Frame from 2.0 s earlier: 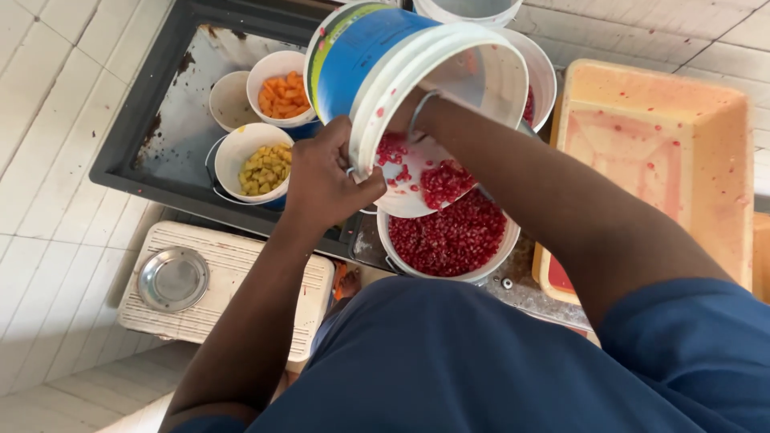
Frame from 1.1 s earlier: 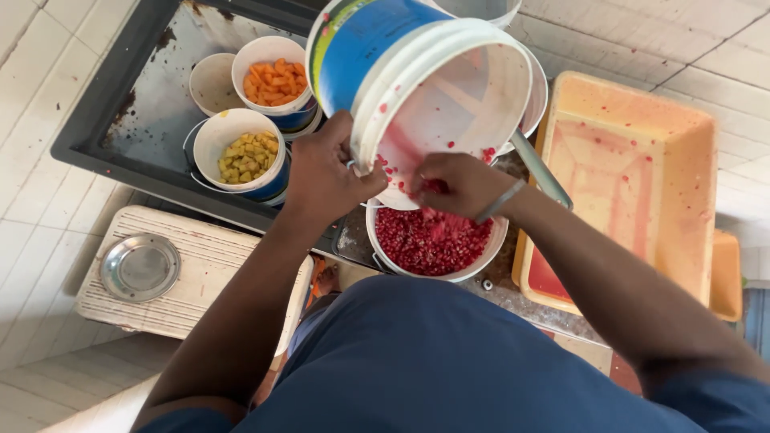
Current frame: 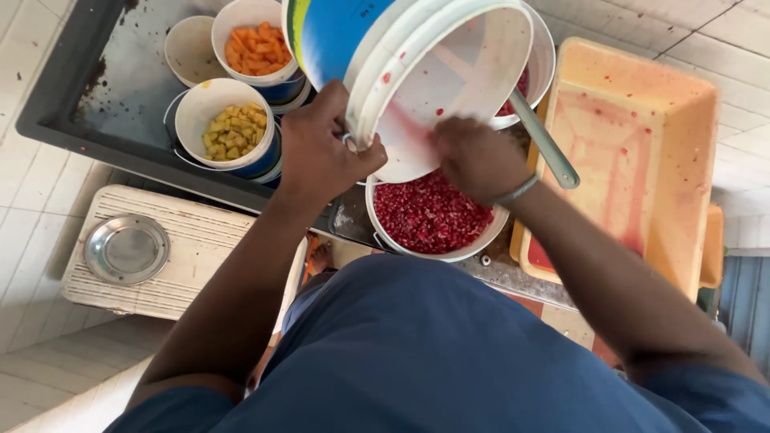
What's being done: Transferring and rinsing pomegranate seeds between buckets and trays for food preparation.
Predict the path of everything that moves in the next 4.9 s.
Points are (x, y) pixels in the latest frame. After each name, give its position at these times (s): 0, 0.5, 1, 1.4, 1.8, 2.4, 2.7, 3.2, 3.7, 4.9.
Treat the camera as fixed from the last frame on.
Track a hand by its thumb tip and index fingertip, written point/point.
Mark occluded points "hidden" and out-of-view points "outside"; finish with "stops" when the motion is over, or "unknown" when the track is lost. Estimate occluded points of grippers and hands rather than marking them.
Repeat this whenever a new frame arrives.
white and blue bucket with juice residue: (407, 70) (384, 27) (736, 109) (647, 162) stops
bucket of dark red pomegranate seeds: (433, 210) (433, 210) (433, 210) (433, 210) (433, 210) (433, 210) (433, 210) (433, 210) (436, 196) (414, 175)
bucket of bright red pomegranate seeds: (527, 78) (527, 78) (527, 78) (527, 78) (527, 78) (527, 78) (531, 31) (496, 47) outside (27, 162)
metal ladle: (539, 135) (539, 135) (539, 135) (539, 135) (539, 73) (559, 109) (614, 182) (550, 218) (550, 218) hidden
left hand: (377, 134)/(348, 119) (333, 80)/(328, 47) (417, 122)/(397, 89) (390, 202)/(361, 186) (377, 139)/(363, 138) (437, 63)/(413, 69) (441, 66)/(412, 67) (421, 77)/(407, 69) (317, 18)/(306, 17) (71, 244)/(57, 235)
right hand: (445, 159)/(438, 142) (561, 134)/(544, 86) outside (700, 181)/(712, 184) (540, 144)/(528, 94) (559, 176)/(570, 141) (586, 248)/(606, 219) (498, 222)/(504, 207) (502, 213)/(496, 202) (254, 133)/(274, 140)

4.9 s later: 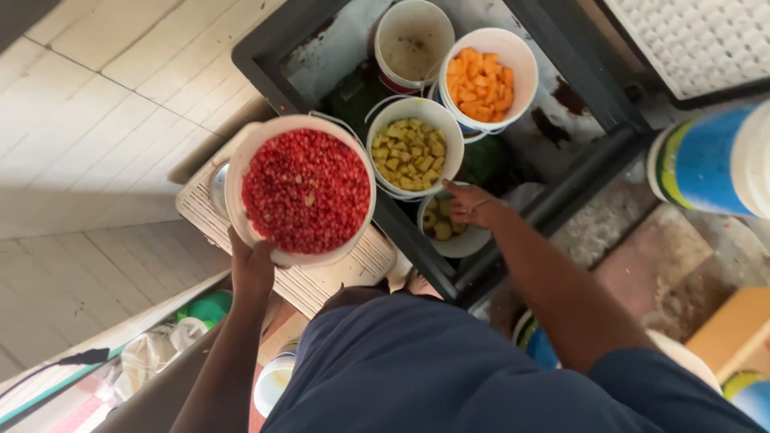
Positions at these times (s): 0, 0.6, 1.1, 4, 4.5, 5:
bucket of bright red pomegranate seeds: (303, 190) (294, 204) (295, 197) (419, 152) (398, 149) (398, 149)
bucket of yellow pineapple chunks: (413, 148) (390, 112) (386, 116) (347, 69) stops
left hand: (268, 242)/(256, 222) (261, 255)/(243, 228) (259, 250)/(242, 221) (386, 161)/(382, 135) (379, 178)/(377, 174) (372, 223)/(377, 216)
right hand: (444, 182)/(449, 189) (400, 150)/(396, 146) (394, 156)/(385, 153) unknown

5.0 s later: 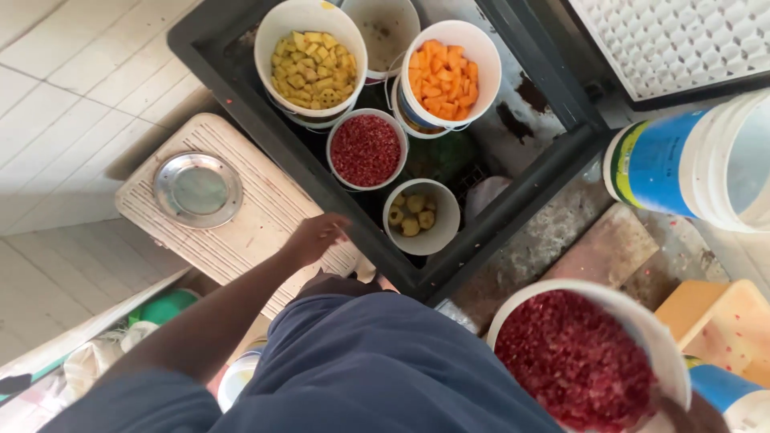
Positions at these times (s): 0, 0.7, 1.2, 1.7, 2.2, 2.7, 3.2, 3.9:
stack of empty white and blue buckets: (698, 166) (698, 166) (698, 166) (698, 166) (705, 154) outside outside outside
dark red beetroot piece: hidden hidden outside outside outside outside outside (597, 421)
left hand: (341, 234)/(345, 225) (224, 360)/(223, 354) (297, 251)/(300, 238) (544, 271)/(550, 262) (706, 154)/(662, 147) outside outside (386, 308)/(382, 303)

